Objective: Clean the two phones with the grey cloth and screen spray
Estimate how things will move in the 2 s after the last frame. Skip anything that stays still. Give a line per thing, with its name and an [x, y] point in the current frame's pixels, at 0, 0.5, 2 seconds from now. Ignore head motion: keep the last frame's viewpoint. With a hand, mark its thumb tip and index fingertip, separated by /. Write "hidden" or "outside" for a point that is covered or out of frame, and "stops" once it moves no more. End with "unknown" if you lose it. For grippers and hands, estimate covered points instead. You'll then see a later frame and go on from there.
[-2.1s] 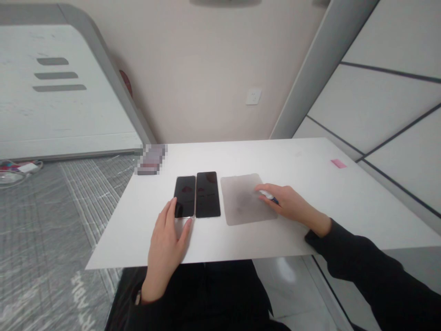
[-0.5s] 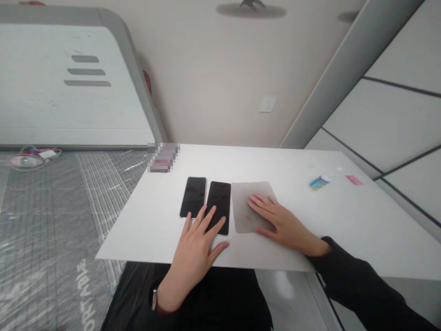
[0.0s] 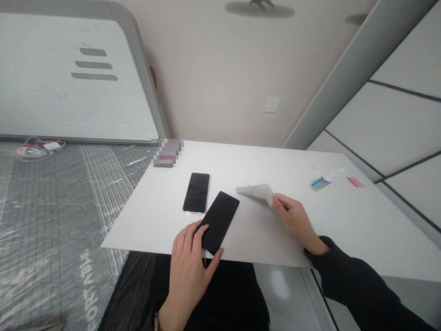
black phone without clear case: [218, 222] [213, 242] [229, 231]
grey cleaning cloth: [258, 193] [232, 223] [248, 213]
left hand: [216, 245]/[208, 226] [224, 254]/[204, 226] [228, 255]/[208, 225]
right hand: [272, 198]/[261, 200] [230, 261]/[223, 224] [246, 248]/[243, 213]

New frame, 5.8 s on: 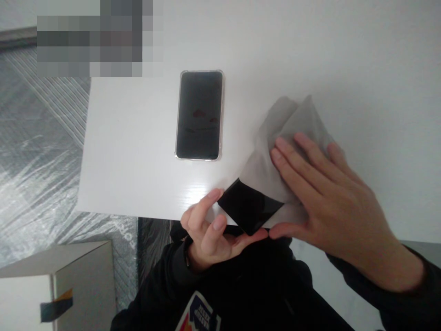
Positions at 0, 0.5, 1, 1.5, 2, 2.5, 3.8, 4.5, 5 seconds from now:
black phone without clear case: [254, 200] [251, 193] [227, 203] [263, 189] [256, 206] [263, 194] hidden [288, 165] [292, 153]
grey cleaning cloth: [288, 158] [300, 178] [277, 171] [307, 136] [299, 149] [297, 141] [257, 188] [244, 198] [272, 187]
left hand: [264, 228]/[218, 216] [262, 229]/[221, 216] [257, 224]/[218, 209] [263, 226]/[225, 216] [264, 225]/[229, 215] [264, 227]/[227, 221] unknown
right hand: [263, 230]/[268, 155] [297, 234]/[292, 179] [261, 258]/[250, 178] [304, 169]/[291, 132] [277, 196]/[259, 163] [300, 179]/[292, 134] [236, 290]/[235, 191] [236, 289]/[227, 205] [256, 280]/[248, 191]

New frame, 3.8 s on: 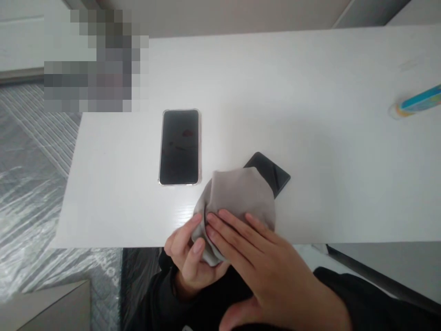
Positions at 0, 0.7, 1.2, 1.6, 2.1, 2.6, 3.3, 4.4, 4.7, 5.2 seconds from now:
black phone without clear case: hidden [259, 185] [259, 176] [258, 166] [202, 223] [232, 214] hidden [228, 243] [291, 158] [288, 158]
grey cleaning cloth: [236, 208] [226, 218] [247, 206] [250, 216] [245, 212] [268, 183] [228, 224] [264, 204] [232, 219] [238, 221]
right hand: [220, 317]/[216, 212] [222, 315]/[211, 226] [240, 303]/[228, 211] [256, 281]/[236, 225] [244, 288]/[230, 216] [259, 231]/[262, 178] [224, 308]/[205, 252] [243, 269]/[248, 193] [225, 315]/[211, 234] [232, 291]/[224, 216]

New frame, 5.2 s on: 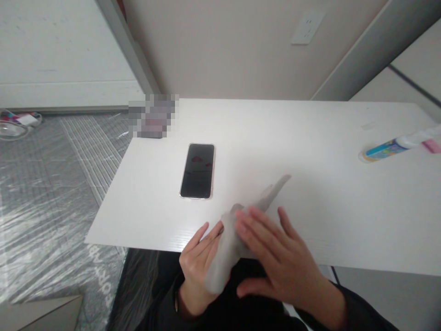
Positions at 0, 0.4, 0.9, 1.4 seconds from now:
black phone without clear case: [280, 184] [279, 184] [229, 254] [246, 232]
grey cleaning cloth: [241, 230] [233, 238] [258, 215] [273, 194]
right hand: [234, 293]/[230, 224] [233, 308]/[227, 230] [245, 277]/[246, 212] [253, 256]/[262, 193]

